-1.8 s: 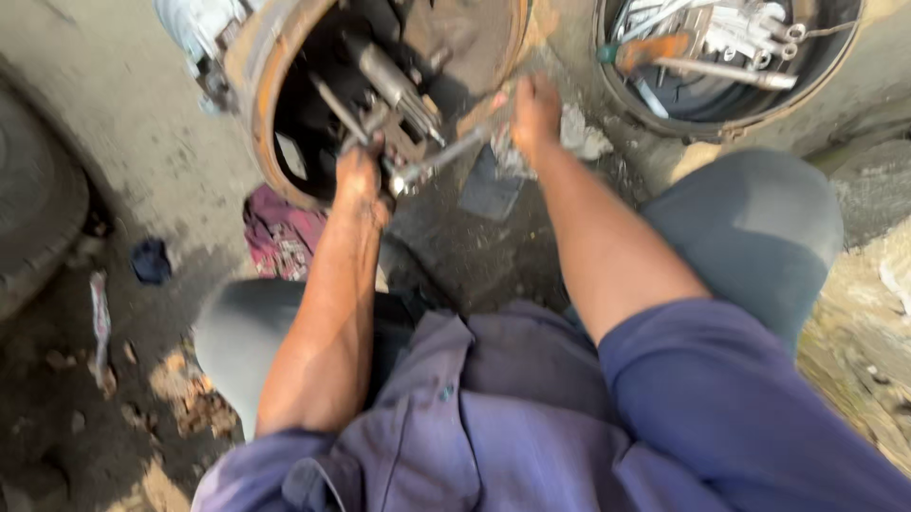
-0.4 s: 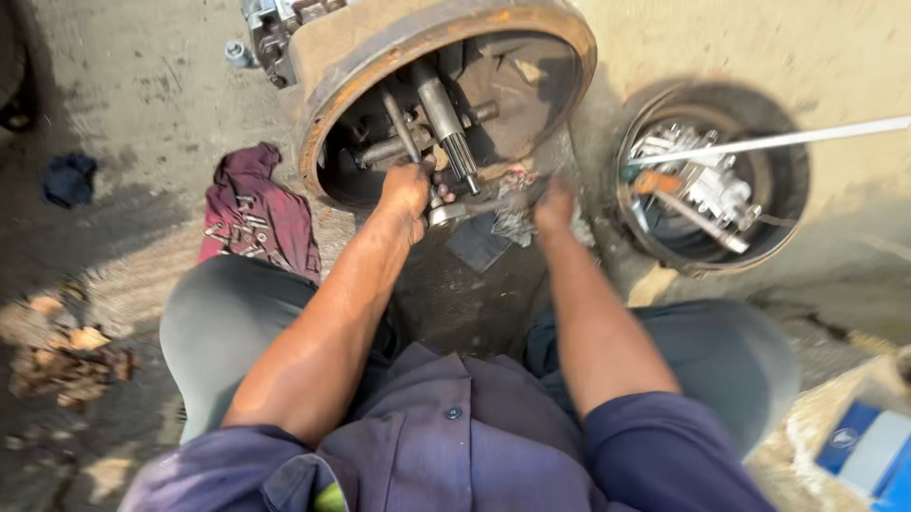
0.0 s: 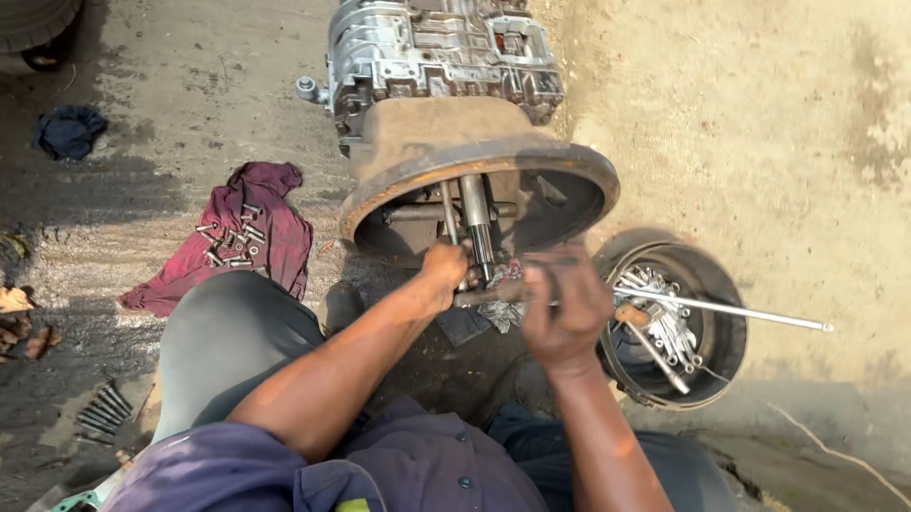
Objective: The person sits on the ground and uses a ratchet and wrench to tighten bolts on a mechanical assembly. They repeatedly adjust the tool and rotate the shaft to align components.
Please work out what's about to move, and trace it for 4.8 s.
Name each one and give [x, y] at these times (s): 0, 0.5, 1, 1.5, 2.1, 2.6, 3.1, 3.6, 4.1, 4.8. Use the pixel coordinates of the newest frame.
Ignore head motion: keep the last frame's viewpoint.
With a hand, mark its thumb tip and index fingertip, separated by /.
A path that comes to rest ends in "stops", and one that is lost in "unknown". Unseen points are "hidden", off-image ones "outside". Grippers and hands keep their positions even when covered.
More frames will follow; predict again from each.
ratchet wrench with black grip and socket extension: [510, 292] [570, 292] hidden hidden [498, 303] [535, 297] [570, 303] [543, 301] [548, 288] [546, 296]
left hand: [467, 244]/[474, 247] [495, 239]/[499, 253] [465, 159]/[466, 181] [490, 216]/[489, 237] [468, 238]/[469, 267] [487, 236]/[487, 260] [488, 216]/[495, 238] [495, 226]/[501, 230] [488, 220]/[486, 248] [494, 232]/[500, 251]
right hand: [585, 245]/[580, 247] [651, 239]/[637, 244] [578, 138]/[568, 143] [630, 186]/[620, 188] [565, 256]/[551, 256] [606, 240]/[595, 231] [654, 249]/[659, 242] [600, 246]/[587, 254] [626, 214]/[616, 222] [622, 253]/[605, 258]

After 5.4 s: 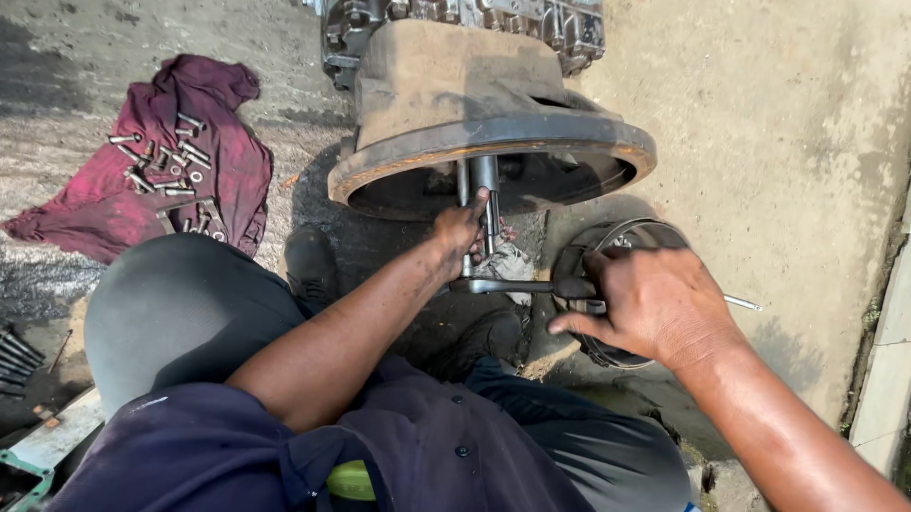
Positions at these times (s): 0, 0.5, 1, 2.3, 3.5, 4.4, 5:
ratchet wrench with black grip and socket extension: [541, 287] [553, 291] [525, 269] [487, 267] [440, 317] [421, 286] [417, 284]
left hand: [491, 189]/[483, 222] [486, 211]/[476, 234] [462, 190]/[460, 214] [430, 181]/[432, 201] [420, 330]/[402, 305] [383, 304]/[371, 266] [387, 298]/[379, 270]
right hand: [572, 306]/[614, 276] [611, 305]/[610, 294] [570, 276]/[576, 259] [537, 288]/[549, 268] [490, 300]/[487, 294] [481, 271]/[468, 267] [461, 268]/[464, 258]

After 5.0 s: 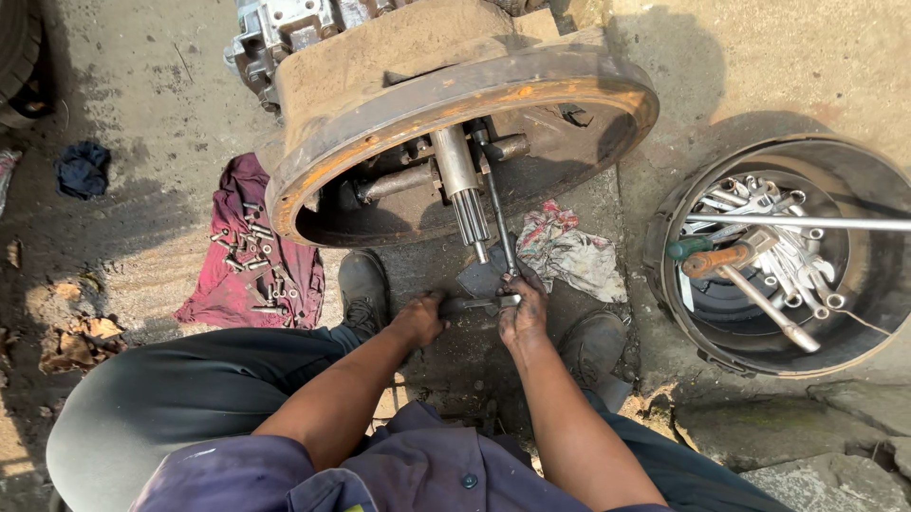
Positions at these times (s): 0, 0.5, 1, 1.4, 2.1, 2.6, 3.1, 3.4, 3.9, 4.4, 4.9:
ratchet wrench with black grip and socket extension: [474, 302] [483, 310] [593, 283] [575, 291] [541, 299] [596, 293] [510, 322] [585, 292] [595, 287] [603, 286] [583, 290]
left hand: [449, 321]/[441, 292] [456, 341]/[436, 332] [542, 302]/[545, 303] [530, 253]/[527, 267] [530, 252]/[533, 258] [524, 239]/[522, 255] [525, 236]/[530, 260] [523, 231]/[527, 264] [521, 229]/[531, 251] [523, 225]/[530, 242] [528, 225]/[538, 241]
right hand: [511, 275]/[516, 262] [529, 262]/[515, 265] [544, 259]/[523, 257] [562, 300]/[572, 270] [542, 294]/[548, 285] [612, 269]/[632, 261] [494, 324]/[507, 317] [607, 267]/[615, 260] [658, 262]/[660, 251] [652, 252]/[662, 250] [587, 289]/[593, 272]

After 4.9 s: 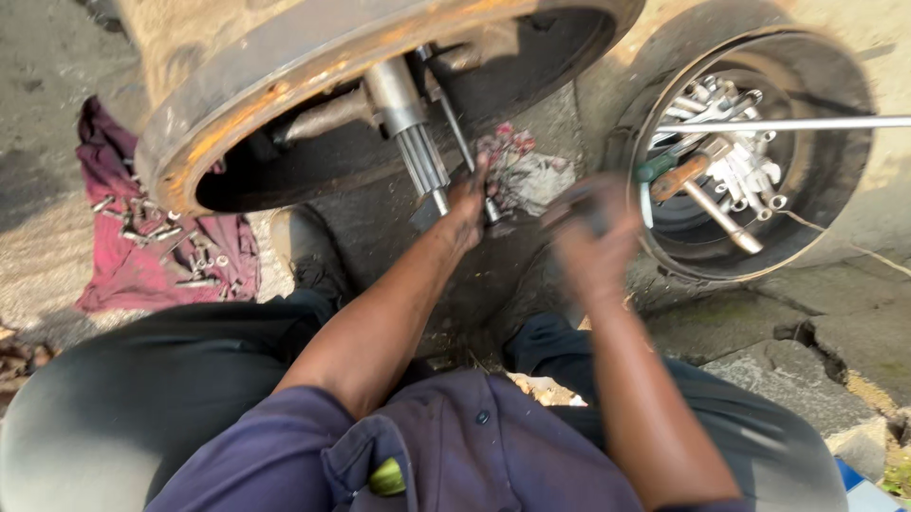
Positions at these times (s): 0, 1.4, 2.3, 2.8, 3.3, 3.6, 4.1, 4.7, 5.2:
ratchet wrench with black grip and socket extension: [548, 219] [554, 222] [516, 240] [543, 229] [556, 225] [487, 245] [458, 280] [506, 238] [538, 198]
left hand: [483, 151]/[493, 166] [473, 144]/[476, 160] [471, 144]/[487, 160] [465, 143]/[493, 161] [473, 136]/[492, 155] [475, 136]/[499, 155] [472, 133]/[485, 161] [475, 128]/[494, 147] [489, 166]/[482, 174]
right hand: [558, 223]/[563, 204] [612, 199]/[607, 206] [520, 241]/[514, 249] [586, 195]/[577, 194] [618, 176]/[610, 168] [526, 233]/[523, 234] [461, 287]/[456, 285] [499, 244]/[504, 243] [607, 145]/[608, 147]

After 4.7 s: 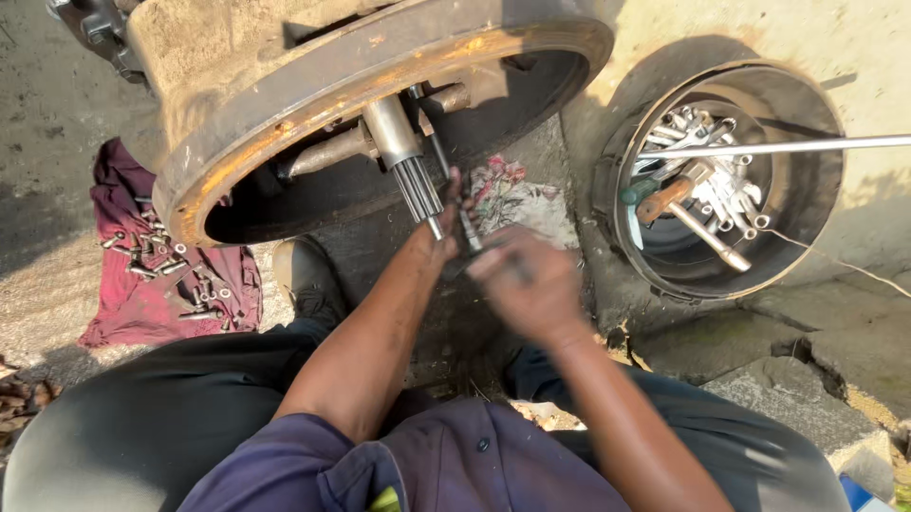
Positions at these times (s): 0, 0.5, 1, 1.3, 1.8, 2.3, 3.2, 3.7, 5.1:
ratchet wrench with black grip and socket extension: [498, 262] [529, 223] [518, 212] [533, 218] [515, 240] [556, 226] stops
round metal tub of tools: [723, 181] [723, 181] [724, 188] [742, 175] [784, 164] stops
left hand: [466, 159]/[486, 177] [482, 194]/[476, 203] [472, 213]/[473, 212] [479, 213]/[477, 209] [489, 194]/[488, 202] [491, 190]/[494, 205] [482, 189]/[489, 202] [489, 193]/[498, 203] [479, 182]/[488, 204]
right hand: [489, 265]/[493, 264] [588, 170]/[591, 173] [650, 218]/[624, 202] [666, 221]/[650, 202] [494, 269]/[499, 242] [617, 195]/[617, 199] [619, 185]/[621, 187] [595, 195]/[595, 213] [608, 180]/[609, 194]

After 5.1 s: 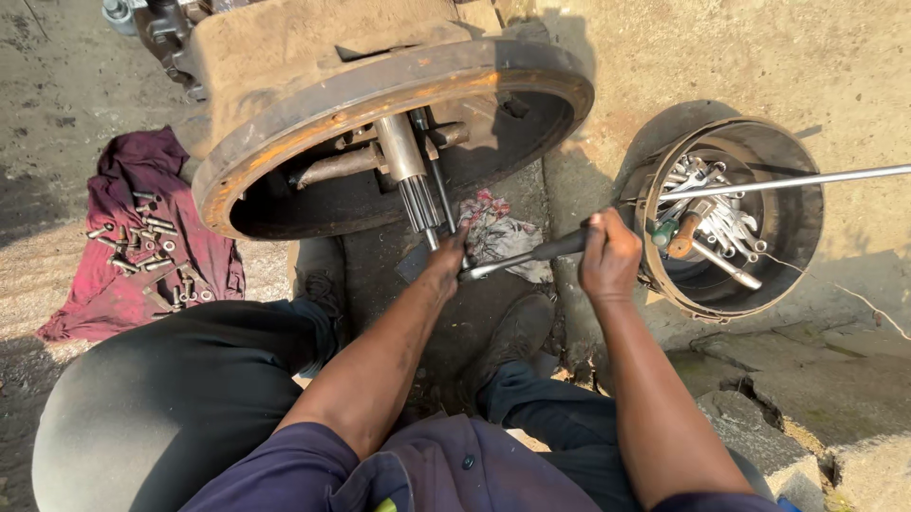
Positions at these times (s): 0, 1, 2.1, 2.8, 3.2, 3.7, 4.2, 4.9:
ratchet wrench with black grip and socket extension: [532, 255] [525, 254] [508, 262] [475, 270] [529, 256] [538, 255] [471, 247] [472, 260]
right hand: [583, 216]/[583, 230] [582, 210]/[573, 216] [527, 253]/[534, 269] [497, 260]/[508, 266] [591, 211]/[579, 215] [595, 212]/[585, 214] [492, 250]/[483, 248] [495, 246]/[487, 247]

